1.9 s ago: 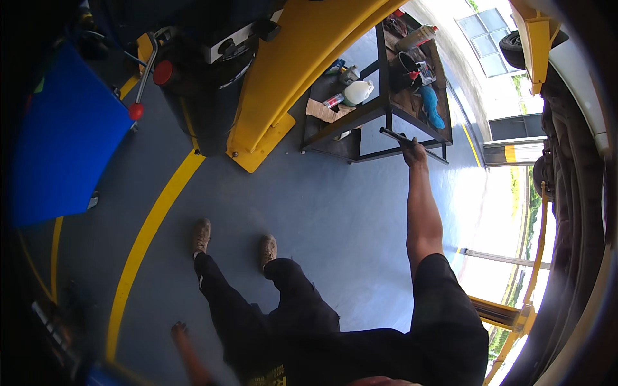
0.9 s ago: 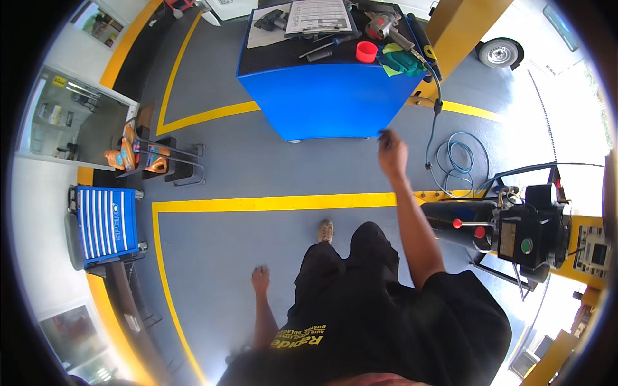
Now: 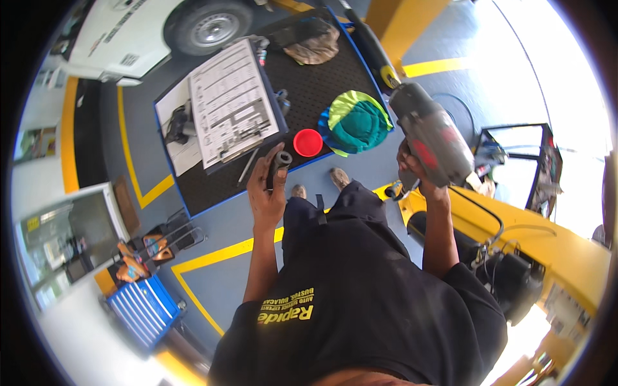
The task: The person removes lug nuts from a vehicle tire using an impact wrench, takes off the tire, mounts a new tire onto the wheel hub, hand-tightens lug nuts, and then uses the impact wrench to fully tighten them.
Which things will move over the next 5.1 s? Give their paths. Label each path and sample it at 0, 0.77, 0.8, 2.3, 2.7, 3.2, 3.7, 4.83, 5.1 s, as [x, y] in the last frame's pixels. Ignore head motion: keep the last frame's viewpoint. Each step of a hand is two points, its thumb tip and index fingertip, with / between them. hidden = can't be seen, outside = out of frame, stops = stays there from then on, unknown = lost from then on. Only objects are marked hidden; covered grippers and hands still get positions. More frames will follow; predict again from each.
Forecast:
grey and red pneumatic impact wrench: [430, 137] [313, 368] [308, 371] outside outside outside outside outside outside
black deep impact socket: [278, 168] [366, 333] [361, 341] hidden hidden hidden outside outside outside
blue air hose: [454, 111] [323, 314] [319, 322] [277, 365] [283, 358] [265, 364] [245, 384] outside outside
left hand: [287, 167]/[281, 151] [385, 338]/[378, 334] [381, 346]/[374, 341] outside outside outside outside outside outside
right hand: [406, 159]/[405, 137] [296, 339]/[312, 337] [293, 342]/[308, 341] outside [279, 381]/[283, 382] [266, 381]/[268, 382] outside outside outside

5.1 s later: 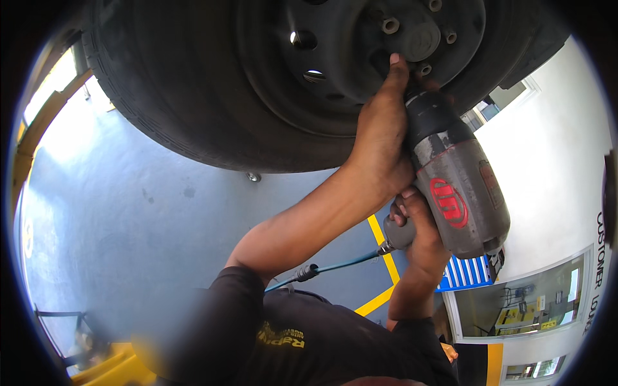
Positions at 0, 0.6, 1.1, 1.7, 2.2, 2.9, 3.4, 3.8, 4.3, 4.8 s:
grey and red pneumatic impact wrench: [456, 181] [510, 181] [519, 121] [524, 189] [472, 157] [488, 188] [473, 142] [473, 144] [518, 142] [506, 128]
black deep impact socket: [384, 66] [449, 37] [426, 1] [465, 65] [416, 66] [436, 73] [426, 27] [397, 29] [456, 47] [438, 59]
blue air hose: [338, 265] [356, 268] [368, 251] [370, 273] [366, 258] [364, 284] [341, 273] [343, 276] [371, 279] [372, 263]
left hand: [394, 56]/[425, 81] [460, 36]/[492, 69] outside/[505, 37] [477, 65]/[502, 85] [434, 56]/[443, 76] [436, 72]/[469, 87] [400, 8]/[434, 37] [385, 15]/[426, 39] [448, 40]/[477, 51] [455, 20]/[463, 43]
right hand: [407, 186]/[410, 184] [463, 188]/[468, 174] [471, 127]/[470, 126] [489, 191]/[482, 178] [435, 169]/[439, 155] [446, 192]/[449, 179] [416, 159]/[423, 146] [415, 162]/[420, 147] [485, 148]/[480, 142] [470, 133]/[467, 126]

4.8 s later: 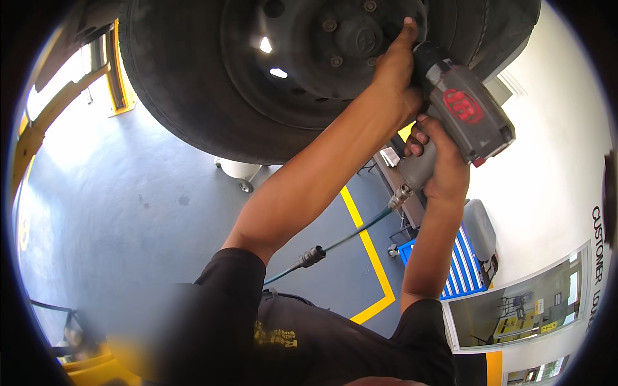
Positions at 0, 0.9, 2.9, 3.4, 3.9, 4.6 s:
grey and red pneumatic impact wrench: [463, 109] [406, 147] [457, 90] [466, 131] [394, 142] [428, 140]
black deep impact socket: [386, 53] [357, 77] hidden [389, 38] [337, 65] hidden
blue air hose: [338, 242] [319, 260] [354, 246] [340, 258] [330, 251] [346, 250]
left hand: [405, 20]/[421, 41] [346, 53]/[368, 66] [486, 106]/[476, 30] [382, 38]/[429, 47] [333, 64]/[370, 73] [378, 64]/[404, 77]
right hand: [422, 114]/[422, 111] [364, 161]/[366, 167] [394, 99]/[407, 72] [422, 142]/[425, 137] [355, 164]/[356, 156] [392, 149]/[394, 149]

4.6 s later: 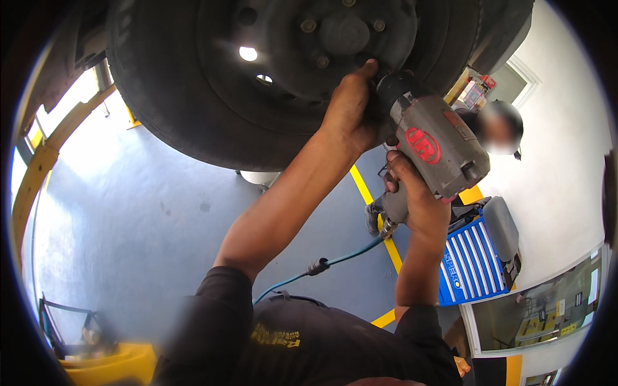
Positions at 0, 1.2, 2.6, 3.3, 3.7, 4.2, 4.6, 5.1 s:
grey and red pneumatic impact wrench: [433, 137] [464, 99] [330, 270] [168, 224] [185, 175] [191, 130] [194, 118] [215, 112]
black deep impact socket: hidden hidden [139, 227] [138, 234] [166, 176] [177, 133] [181, 122] [204, 111]
blue air hose: [346, 258] [361, 240] [216, 359] [278, 316] [252, 330] [233, 267] [217, 209] [199, 182]
left hand: [372, 60]/[404, 70] [385, 15]/[409, 29] [269, 75]/[335, 96] [229, 308]/[230, 310] [194, 309]/[192, 308] [159, 258]/[158, 267] [152, 180]/[152, 188] [179, 117]/[179, 118]
right hand: [393, 150]/[395, 150] [416, 110]/[422, 106] [317, 227]/[319, 199] [176, 229]/[177, 230] [189, 186]/[189, 189] [192, 139]/[194, 144] [196, 122]/[196, 127] [214, 115]/[215, 119]

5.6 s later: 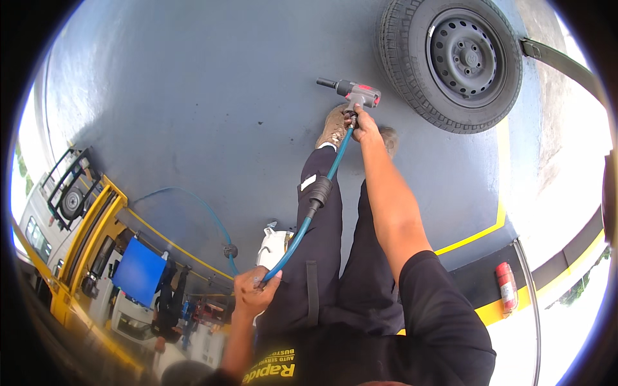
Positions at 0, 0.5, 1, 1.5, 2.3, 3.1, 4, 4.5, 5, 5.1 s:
grey and red pneumatic impact wrench: [358, 95] [363, 78] [347, 84] stops
black deep impact socket: [326, 83] [328, 75] [317, 70] stops
blue air hose: [295, 243] [396, 188] [348, 173] [378, 291] stops
tire on grey steel wheel: [456, 60] [456, 60] [456, 60] [485, 87] [469, 68] [535, 168] outside outside outside outside
left hand: [279, 275]/[266, 283] [375, 202]/[368, 200] [345, 189]/[337, 186] [499, 198]/[495, 191] [441, 136]/[443, 125] [501, 147]/[499, 123] [474, 385]/[455, 385] outside outside outside
right hand: [357, 103]/[346, 109] [391, 112]/[388, 111] [508, 126]/[507, 118] [504, 67]/[501, 50] [467, 37]/[465, 17] [568, 140]/[572, 118] unknown

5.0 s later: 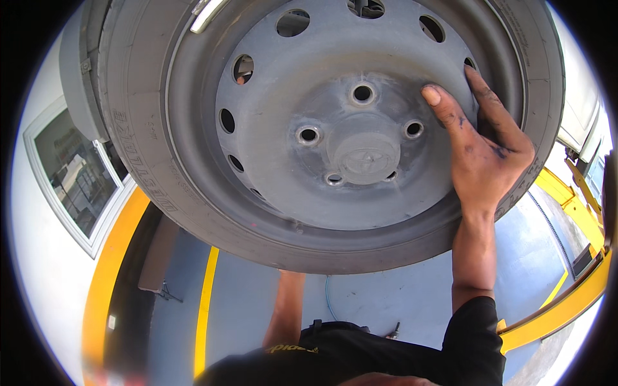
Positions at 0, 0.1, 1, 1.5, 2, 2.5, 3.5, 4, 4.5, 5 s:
tire on grey steel wheel: [355, 135] [356, 135] [333, 115] [343, 118] [356, 114] [347, 106] [337, 101] [364, 119] hidden hidden
left hand: [269, 230]/[293, 207] [271, 225]/[295, 202] [314, 217]/[334, 197] [326, 235]/[347, 216] [339, 236]/[359, 216] [344, 235]/[363, 215] [232, 277]/[232, 264] [294, 253]/[290, 233] [516, 251]/[515, 245] unknown
right hand: [428, 102]/[457, 72] [417, 96]/[444, 67] [368, 50]/[383, 22] [368, 46]/[384, 15] [366, 45]/[388, 14] [340, 41]/[355, 9] [378, 39]/[378, 19] [479, 236]/[478, 226] [539, 333]/[540, 332] [554, 336]/[554, 335]

